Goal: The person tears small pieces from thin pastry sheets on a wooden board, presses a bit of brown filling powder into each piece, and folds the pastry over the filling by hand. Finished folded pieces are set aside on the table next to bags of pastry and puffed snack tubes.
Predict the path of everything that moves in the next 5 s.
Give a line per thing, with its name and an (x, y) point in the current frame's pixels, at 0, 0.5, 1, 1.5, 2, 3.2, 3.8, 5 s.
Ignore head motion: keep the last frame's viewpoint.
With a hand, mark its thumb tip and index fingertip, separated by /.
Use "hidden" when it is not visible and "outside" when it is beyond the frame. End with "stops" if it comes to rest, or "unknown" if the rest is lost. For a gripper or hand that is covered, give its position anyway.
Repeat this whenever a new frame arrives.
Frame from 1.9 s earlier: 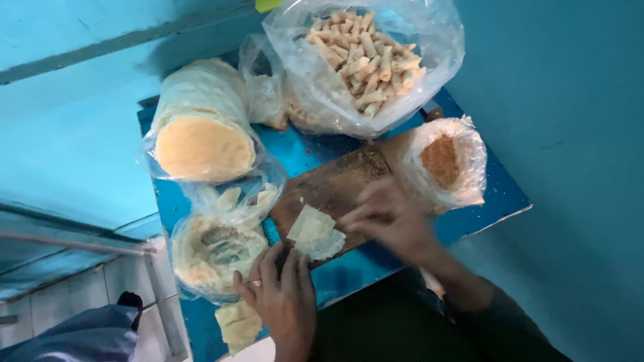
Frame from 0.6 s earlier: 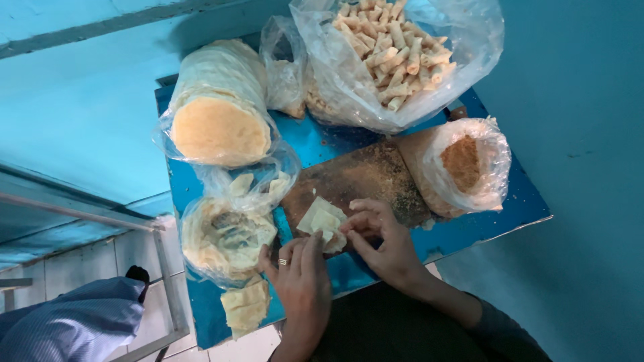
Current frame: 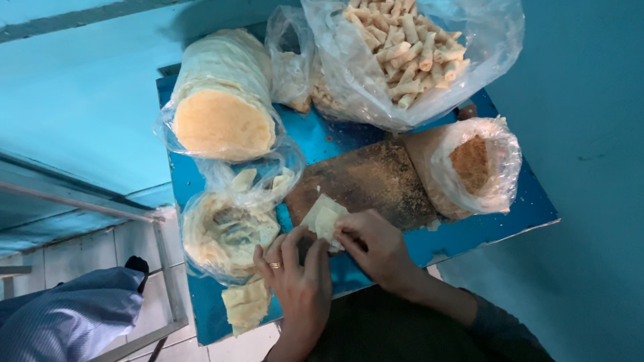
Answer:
small thin pastry piece: (329, 229) (326, 220) (324, 222) (321, 218) (320, 216) (328, 213) hidden hidden
left hand: (324, 252)/(322, 241) (319, 246)/(317, 236) (319, 236)/(313, 229) (317, 224)/(310, 222) (321, 225)/(316, 217) (300, 217)/(304, 203) (285, 212)/(290, 188) (305, 221)/(295, 211)
right hand: (339, 240)/(342, 224) (339, 243)/(334, 228) (331, 228)/(332, 221) (328, 222)/(332, 216) (329, 222)/(333, 212) (328, 211)/(334, 206) (325, 201)/(330, 193) (503, 96)/(506, 86)

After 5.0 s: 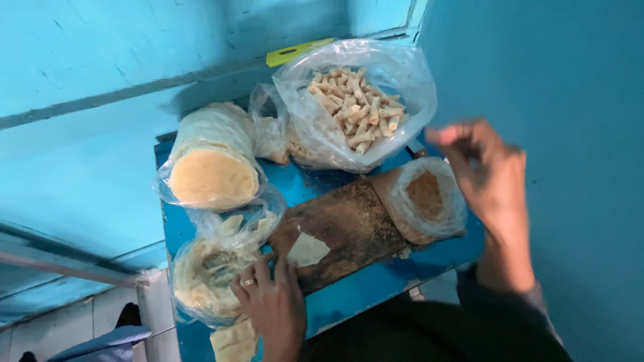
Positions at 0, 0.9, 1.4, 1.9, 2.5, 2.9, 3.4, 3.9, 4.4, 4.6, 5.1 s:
left hand: (291, 265)/(281, 256) (297, 266)/(288, 258) (305, 262)/(300, 260) (314, 261)/(311, 244) (310, 260)/(305, 249) (309, 265)/(305, 259) (308, 261)/(305, 239) (309, 258)/(305, 247) (304, 254)/(302, 241) (303, 248)/(303, 229) (309, 252)/(306, 247)
right hand: (445, 140)/(445, 132) (406, 204)/(424, 192) (337, 262)/(324, 242) (337, 249)/(338, 225) (335, 249)/(337, 223) (329, 254)/(325, 244) (326, 254)/(328, 247) (329, 255)/(328, 250) (321, 251)/(323, 240) stops

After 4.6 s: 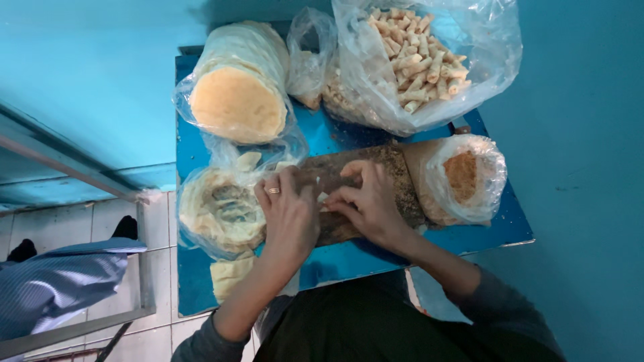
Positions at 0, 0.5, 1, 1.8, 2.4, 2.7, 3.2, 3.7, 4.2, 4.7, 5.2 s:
small thin pastry piece: (323, 202) (323, 204) (321, 198) (356, 192) hidden hidden hidden hidden hidden hidden hidden
small thin pastry piece: (292, 284) (292, 284) (292, 284) (292, 284) (302, 273) (341, 238) (333, 214) (340, 218) (348, 220) stops
left hand: (312, 201)/(316, 182) (317, 207)/(315, 201) (281, 218)/(264, 191) (286, 276)/(274, 255) (286, 269)/(282, 260) (321, 248)/(325, 233) (317, 217)/(313, 212) (326, 224)/(316, 214) (333, 233)/(331, 210) (343, 232)/(339, 210) (339, 231)/(335, 210)
right hand: (329, 208)/(331, 201) (331, 206)/(332, 197) (323, 186)/(326, 175) (367, 200)/(361, 192) (459, 66)/(470, 48) (466, 185)/(464, 168) (441, 190)/(452, 174) (349, 216)/(349, 180) (309, 197)/(280, 188) (281, 209)/(276, 212) (278, 208)/(276, 213)

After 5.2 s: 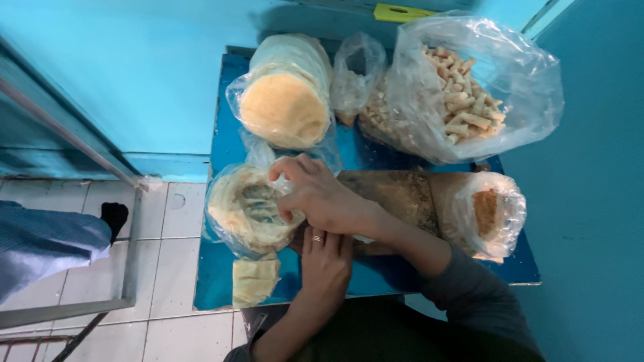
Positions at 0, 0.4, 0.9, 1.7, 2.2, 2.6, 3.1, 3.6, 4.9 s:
small thin pastry piece: (363, 238) (357, 226) (342, 227) (340, 237) (341, 242) (342, 242) (345, 246) (346, 247) (341, 245)
left hand: (347, 247)/(347, 226) (344, 250)/(344, 229) (317, 232)/(314, 209) (326, 241)/(324, 221) (328, 249)/(328, 224) (326, 251)/(327, 226) (331, 257)/(335, 232) (337, 264)/(339, 248) (342, 266)/(341, 252)
right hand: (294, 215)/(291, 219) (371, 216)/(354, 202) (381, 238)/(377, 219) (453, 231)/(462, 219) (361, 249)/(373, 237) (358, 253)/(357, 241) (362, 251)/(369, 231) (367, 248)/(375, 223) (356, 262)/(357, 245)

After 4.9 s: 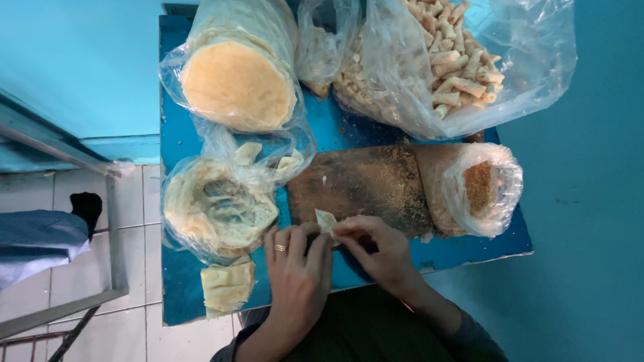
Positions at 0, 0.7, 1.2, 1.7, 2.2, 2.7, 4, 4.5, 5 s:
small thin pastry piece: (327, 224) (314, 216) (313, 214) (316, 226) (318, 227) (314, 217) (335, 202) hidden hidden
small stack of cut pastry sheets: (227, 287) (227, 287) (227, 287) (227, 287) (227, 287) (227, 287) (227, 287) (227, 287) (256, 288)
left hand: (329, 249)/(326, 235) (314, 228)/(305, 225) (302, 235)/(306, 218) (308, 222)/(297, 216) (309, 246)/(311, 234) (312, 227)/(305, 218) (195, 265)/(167, 257) (225, 277)/(191, 261) (246, 287)/(242, 280)
right hand: (344, 241)/(343, 224) (325, 228)/(335, 218) (329, 227)/(326, 216) (328, 230)/(328, 221) (328, 240)/(327, 226) (322, 222)/(325, 215) (345, 208)/(342, 196) (499, 74)/(505, 50) (261, 296)/(240, 262)

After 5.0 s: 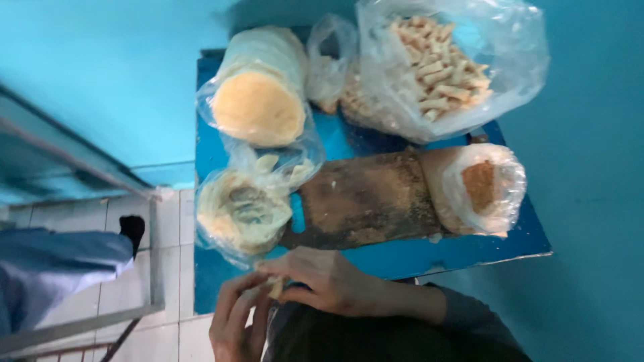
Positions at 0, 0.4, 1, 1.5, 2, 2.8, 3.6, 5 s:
small stack of cut pastry sheets: (274, 285) (350, 211) (402, 180) (328, 237) (345, 226) (330, 230) (404, 225) (336, 239)
peeled layer of cut pastry: hidden hidden hidden hidden hidden hidden (278, 269) (266, 264)
left hand: (269, 294)/(264, 285) (277, 289)/(265, 274) (283, 283)/(278, 273) (300, 243)/(309, 226) (322, 252)/(307, 224) (326, 255)/(318, 239) (274, 282)/(262, 274) (312, 261)/(311, 251)
right hand: (281, 298)/(262, 266) (356, 211)/(352, 186) (397, 191)/(406, 167) (358, 233)/(360, 192) (353, 238)/(358, 209) (347, 250)/(346, 237) (415, 225)/(404, 207) (353, 242)/(349, 233)

